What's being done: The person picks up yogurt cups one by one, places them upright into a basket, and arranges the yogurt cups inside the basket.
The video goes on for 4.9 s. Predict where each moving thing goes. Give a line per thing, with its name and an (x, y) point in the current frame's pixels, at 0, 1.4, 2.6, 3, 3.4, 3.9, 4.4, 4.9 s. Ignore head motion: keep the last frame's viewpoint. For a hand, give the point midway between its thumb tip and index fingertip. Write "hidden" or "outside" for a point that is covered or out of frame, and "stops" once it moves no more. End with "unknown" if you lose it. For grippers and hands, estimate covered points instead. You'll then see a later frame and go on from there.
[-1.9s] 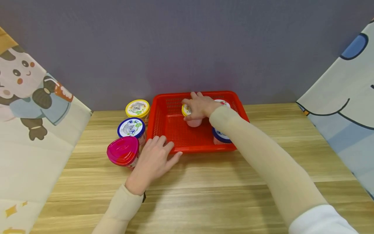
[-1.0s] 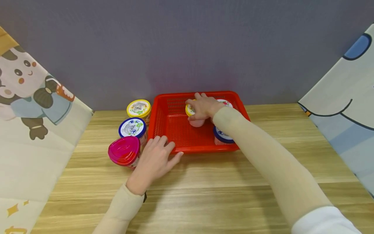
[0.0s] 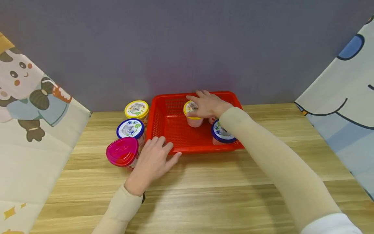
right hand: (188, 105) (199, 105) (218, 118) (221, 126) (222, 132) (223, 138) (224, 143) (228, 146)

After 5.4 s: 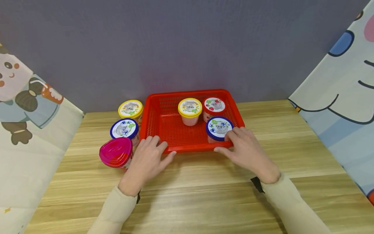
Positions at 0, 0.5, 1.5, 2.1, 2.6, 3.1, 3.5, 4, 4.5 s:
left hand: (170, 153) (170, 153) (170, 153) (174, 145) (169, 144) (157, 141) (147, 139) (135, 142) (131, 145)

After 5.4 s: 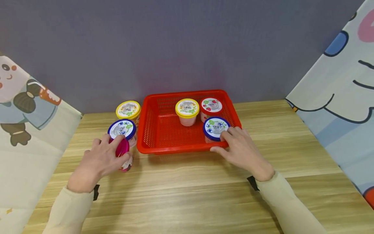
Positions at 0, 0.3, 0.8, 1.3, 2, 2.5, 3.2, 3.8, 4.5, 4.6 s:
yogurt cup with magenta triangular lid: (116, 155) (116, 155) (116, 152) (115, 147) (114, 138) (111, 131) (119, 121) (129, 114) (146, 110) (147, 110)
left hand: (127, 145) (126, 146) (125, 144) (123, 140) (120, 131) (117, 123) (124, 114) (135, 105) (153, 101) (155, 101)

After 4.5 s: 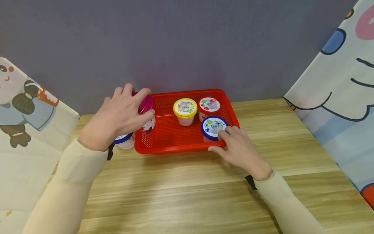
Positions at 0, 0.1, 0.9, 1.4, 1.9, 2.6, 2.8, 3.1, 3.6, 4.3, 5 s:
yogurt cup with magenta triangular lid: (141, 111) (143, 111) (159, 118) (166, 121) (172, 121) (178, 127) (180, 127) (183, 129) (188, 128) stops
left hand: (150, 101) (152, 101) (169, 110) (176, 112) (186, 112) (189, 118) (191, 120) (195, 124) (200, 124) stops

